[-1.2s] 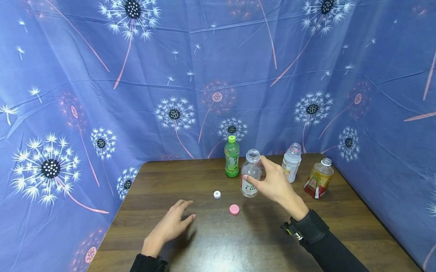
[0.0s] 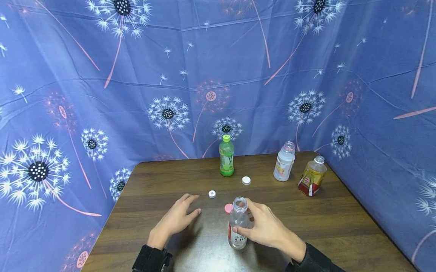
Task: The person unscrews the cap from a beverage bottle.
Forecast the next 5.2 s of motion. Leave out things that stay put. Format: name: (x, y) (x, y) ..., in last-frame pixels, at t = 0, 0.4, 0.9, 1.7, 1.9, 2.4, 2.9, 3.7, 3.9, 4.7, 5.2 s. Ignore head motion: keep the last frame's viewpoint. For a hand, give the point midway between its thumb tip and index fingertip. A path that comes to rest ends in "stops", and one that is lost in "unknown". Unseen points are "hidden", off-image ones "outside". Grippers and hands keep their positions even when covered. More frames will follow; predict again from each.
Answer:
wide white bottle cap: (246, 180) (246, 180) (246, 180) (246, 180) (246, 180) (249, 181) (248, 182) (247, 184) (249, 183) (241, 180) (236, 181)
left hand: (201, 205) (208, 203) (222, 199) (243, 190) (246, 187) (254, 184) (253, 185) (250, 189) (252, 187) (248, 184) (244, 185)
right hand: (237, 221) (242, 222) stops

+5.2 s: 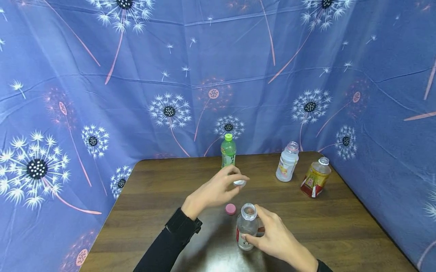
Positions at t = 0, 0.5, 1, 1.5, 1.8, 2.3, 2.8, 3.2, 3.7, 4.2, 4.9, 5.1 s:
wide white bottle cap: (239, 182) (247, 193) (251, 208) stops
left hand: (247, 186) (255, 197) (260, 213) (257, 217) (254, 219) (257, 222) (254, 216) (255, 214) stops

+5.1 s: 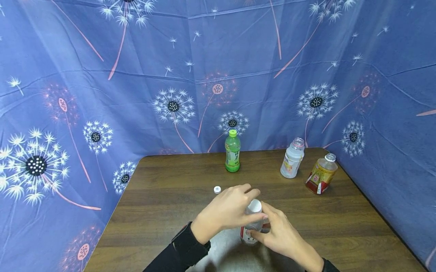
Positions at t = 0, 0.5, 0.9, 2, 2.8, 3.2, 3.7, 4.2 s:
clear bottle with white and red label: (251, 226) (251, 225) (252, 226) (253, 219) (265, 185) (265, 171) (259, 160) (258, 155)
wide white bottle cap: (254, 206) (256, 206) (256, 206) (258, 199) (271, 166) (272, 151) (263, 141) (261, 136)
left hand: (263, 211) (260, 209) (261, 211) (226, 209) (191, 214) (181, 219) (186, 222) (188, 226)
right hand: (250, 222) (250, 224) (250, 224) (253, 214) (267, 181) (267, 165) (261, 153) (261, 148)

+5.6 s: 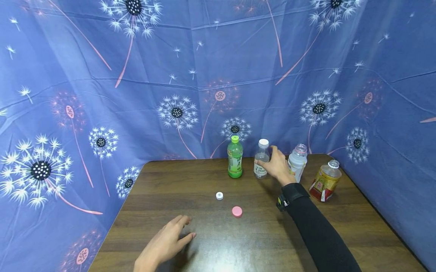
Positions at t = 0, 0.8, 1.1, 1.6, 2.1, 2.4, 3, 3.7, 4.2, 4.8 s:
frosted white bottle with fruit label: (297, 162) (297, 162) (297, 162) (294, 166) (294, 167) (295, 167) (295, 168) (286, 175) (282, 184) (268, 203)
right hand: (266, 153) (282, 142) (295, 140) (304, 146) (301, 154) (301, 155) (300, 156) (291, 161) (281, 172) (266, 190)

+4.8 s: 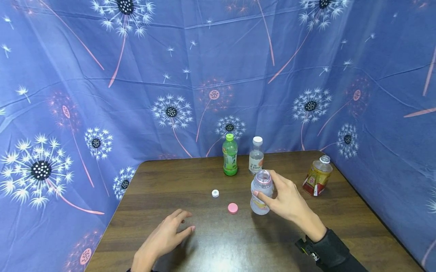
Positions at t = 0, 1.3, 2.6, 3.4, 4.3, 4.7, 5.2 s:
frosted white bottle with fruit label: (262, 193) (244, 220) stops
pink bottle cap: (232, 208) (232, 208) (233, 207) (233, 208) (229, 195) (236, 188) (245, 199)
left hand: (193, 225) (201, 223) (240, 211) (233, 215) (234, 197) (241, 190) (251, 203)
right hand: (260, 185) (242, 214) (242, 216) (242, 215) (242, 215) stops

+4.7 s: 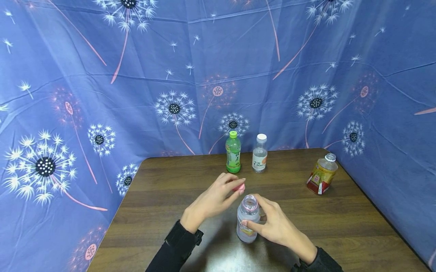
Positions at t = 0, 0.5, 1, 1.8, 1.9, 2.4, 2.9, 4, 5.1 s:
pink bottle cap: (240, 187) (250, 198) (253, 202) (252, 204) (252, 204) (251, 201) stops
left hand: (245, 188) (256, 202) (258, 206) (257, 207) (257, 207) (260, 205) (256, 206) stops

